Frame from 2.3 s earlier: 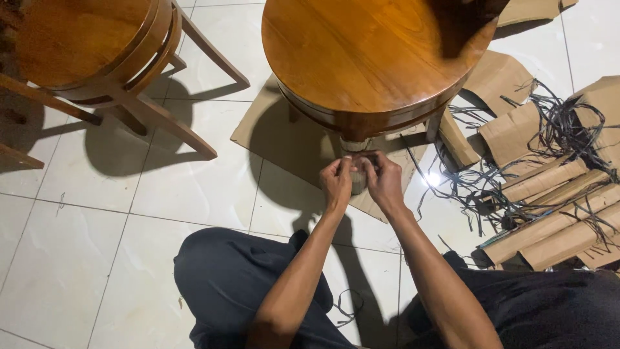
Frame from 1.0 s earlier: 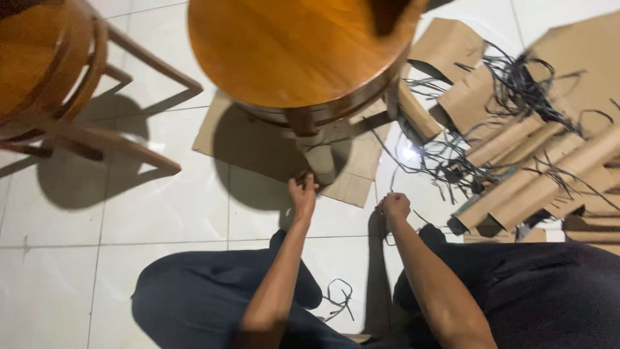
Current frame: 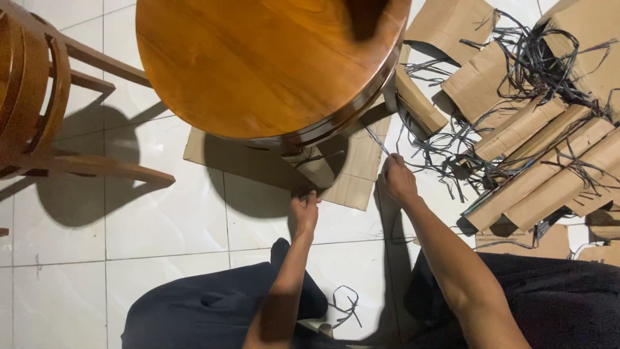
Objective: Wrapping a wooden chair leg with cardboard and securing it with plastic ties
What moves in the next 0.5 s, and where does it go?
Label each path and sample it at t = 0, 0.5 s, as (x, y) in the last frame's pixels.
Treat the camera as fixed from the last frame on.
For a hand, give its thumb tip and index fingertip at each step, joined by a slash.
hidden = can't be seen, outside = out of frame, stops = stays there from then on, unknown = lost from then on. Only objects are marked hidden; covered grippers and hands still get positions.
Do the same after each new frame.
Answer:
long black plastic tie: (373, 137) (353, 145)
right hand: (386, 172)/(385, 165) (366, 171)/(365, 164)

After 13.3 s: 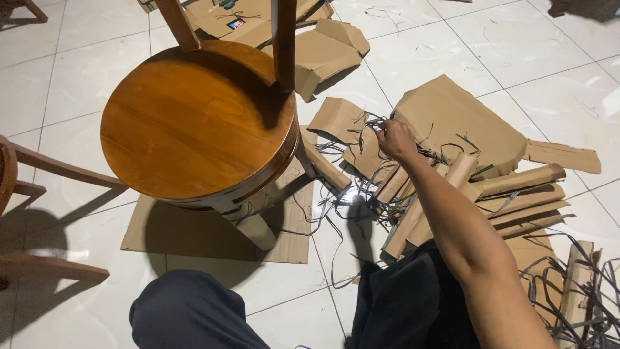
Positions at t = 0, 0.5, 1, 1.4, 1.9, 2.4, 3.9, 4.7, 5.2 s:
black plastic tie: (376, 123) (382, 123) (336, 130) (308, 171) hidden hidden (265, 235) (266, 231) (260, 224)
right hand: (381, 133)/(380, 130) (385, 136)/(385, 129) (350, 145)/(345, 146) (307, 173)/(310, 170) (300, 173)/(298, 173) (287, 197)/(289, 200) (268, 241)/(267, 243) (263, 218)/(266, 222) (263, 227)/(262, 229)

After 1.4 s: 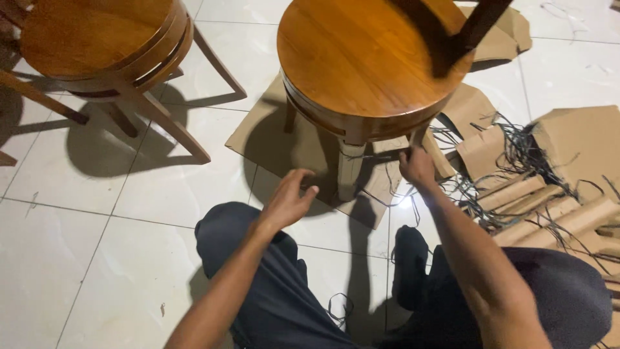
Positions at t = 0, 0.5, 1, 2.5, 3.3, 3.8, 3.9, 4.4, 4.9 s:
black plastic tie: (405, 153) hidden hidden (342, 194) (346, 191) (342, 183) (344, 182) (359, 176) (360, 174)
left hand: (312, 190)/(312, 175) (340, 154)/(339, 154) (335, 158)/(336, 163) (347, 180)/(350, 182) (350, 186)/(348, 186) (341, 179)/(339, 182) (343, 179)/(340, 185) (357, 173)/(353, 181) (357, 172)/(358, 173)
right hand: (403, 154)/(406, 153) (391, 152)/(389, 151) (372, 170)/(372, 173) (344, 201)/(341, 203) (349, 178)/(351, 183) (346, 186)/(344, 188) (346, 187)/(344, 188) (366, 177)/(364, 180) (370, 172)/(366, 176)

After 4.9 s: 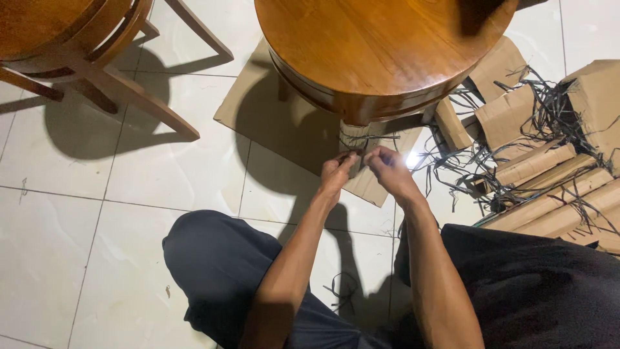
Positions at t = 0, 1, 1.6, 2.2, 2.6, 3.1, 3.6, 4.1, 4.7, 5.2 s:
black plastic tie: (359, 159) (355, 163) (348, 170) (345, 166) (345, 165) (347, 167) (354, 162) (357, 165) (354, 162) (352, 157)
left hand: (356, 154)/(357, 156) (352, 161)/(350, 162) (343, 156)/(340, 154) (343, 157)/(338, 160) (343, 162)/(342, 166) (348, 158)/(339, 159) (351, 159)/(343, 157) (349, 166)/(344, 165) (346, 165)/(343, 163) (341, 162)/(339, 163)
right hand: (370, 158)/(366, 162) (365, 160)/(365, 164) (355, 165)/(353, 163) (348, 164)/(351, 164) (348, 164)/(353, 165) (356, 164)/(359, 166) (373, 157)/(376, 152) (382, 156)/(381, 152) (367, 157)/(369, 172) (377, 143)/(385, 151)

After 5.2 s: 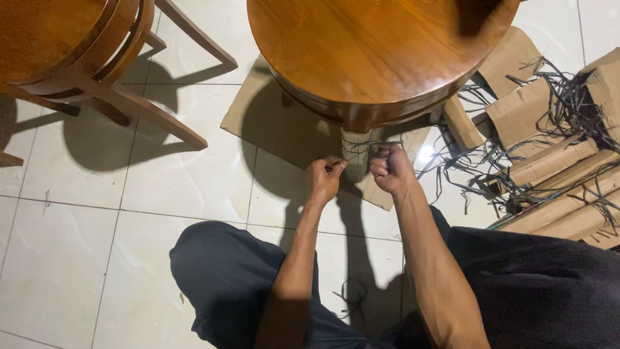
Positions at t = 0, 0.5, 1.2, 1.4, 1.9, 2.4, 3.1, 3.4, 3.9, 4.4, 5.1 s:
left hand: (345, 163)/(344, 165) (343, 165)/(336, 172) (360, 157)/(349, 167) (359, 159)/(348, 166) (358, 156)/(353, 159) (358, 157)/(358, 163) (357, 162)/(357, 170) (355, 160)/(354, 168) (355, 161)/(352, 168) (357, 160)/(352, 159) (364, 158)/(355, 161)
right hand: (382, 142)/(390, 150) (378, 135)/(387, 143) (387, 149)/(390, 134) (371, 155)/(374, 151) (373, 153)/(369, 161) (367, 159)/(361, 164) (364, 161)/(361, 165) (362, 162)/(361, 164) (361, 161)/(363, 162) (370, 153)/(367, 160) (367, 153)/(365, 158)

